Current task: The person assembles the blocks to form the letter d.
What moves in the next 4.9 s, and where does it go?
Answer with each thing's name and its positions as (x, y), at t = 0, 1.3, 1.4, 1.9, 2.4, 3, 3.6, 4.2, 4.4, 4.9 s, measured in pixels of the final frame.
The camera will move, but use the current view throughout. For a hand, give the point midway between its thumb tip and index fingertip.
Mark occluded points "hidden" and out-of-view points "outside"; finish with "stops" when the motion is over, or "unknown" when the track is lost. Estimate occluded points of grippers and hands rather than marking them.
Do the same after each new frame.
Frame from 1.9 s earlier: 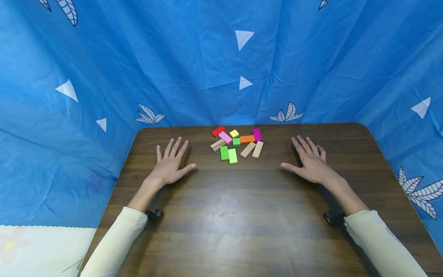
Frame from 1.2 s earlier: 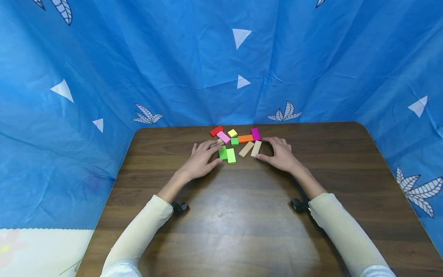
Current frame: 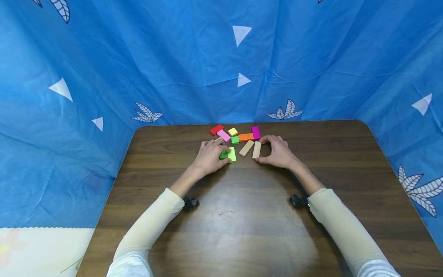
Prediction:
plain wooden block: (257, 150) (260, 177) (260, 178) (259, 185) stops
left hand: (230, 156) (230, 156) (230, 157) (230, 157) (230, 157) (230, 156) (230, 156) (241, 148) (245, 148) (249, 150)
right hand: (259, 150) (261, 179) (261, 180) (261, 187) (261, 186) (262, 185) (261, 188) stops

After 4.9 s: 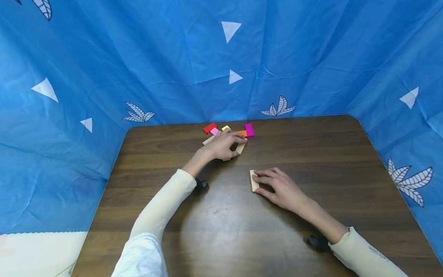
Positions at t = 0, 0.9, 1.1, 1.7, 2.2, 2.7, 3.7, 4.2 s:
plain wooden block: (241, 146) (242, 147) (243, 147) (250, 150) (250, 152) (252, 154) (252, 159) (252, 160)
left hand: (243, 148) (245, 149) (246, 149) (252, 151) (252, 154) (253, 153) (254, 159) (254, 160)

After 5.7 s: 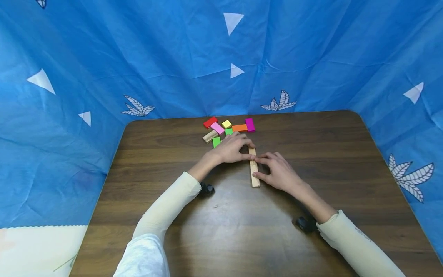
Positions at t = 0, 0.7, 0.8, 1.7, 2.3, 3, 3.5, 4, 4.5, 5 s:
magenta block: (250, 125) (251, 125) (251, 125) (252, 125) (253, 132) (250, 137) stops
left hand: (255, 153) (250, 125) (250, 124) (253, 124) (253, 132) (251, 137) stops

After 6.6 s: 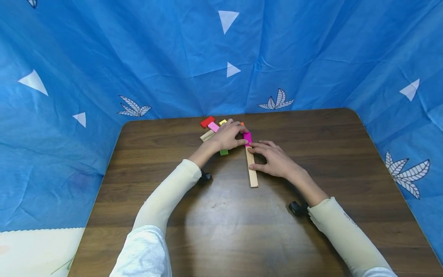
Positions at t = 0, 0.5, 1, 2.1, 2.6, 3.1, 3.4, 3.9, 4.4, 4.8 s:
left hand: (248, 137) (239, 127) (238, 126) (240, 125) (241, 121) (247, 124) (248, 121) (247, 123) stops

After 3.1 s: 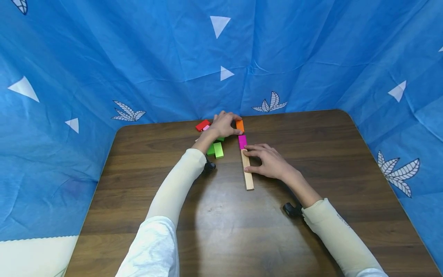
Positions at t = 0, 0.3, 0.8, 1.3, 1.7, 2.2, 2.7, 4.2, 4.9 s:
left hand: (242, 126) (242, 124) (242, 125) (241, 127) (242, 127) (242, 127) (231, 133) (220, 152) (217, 154)

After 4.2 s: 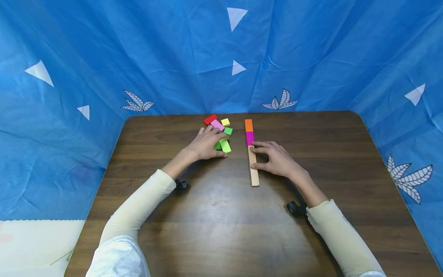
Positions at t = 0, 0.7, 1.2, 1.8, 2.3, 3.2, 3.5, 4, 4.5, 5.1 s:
lime green block: (225, 146) (224, 148) (224, 148) (227, 146) (236, 147) (239, 148) stops
left hand: (227, 148) (224, 150) (224, 149) (226, 148) (233, 149) (238, 151) stops

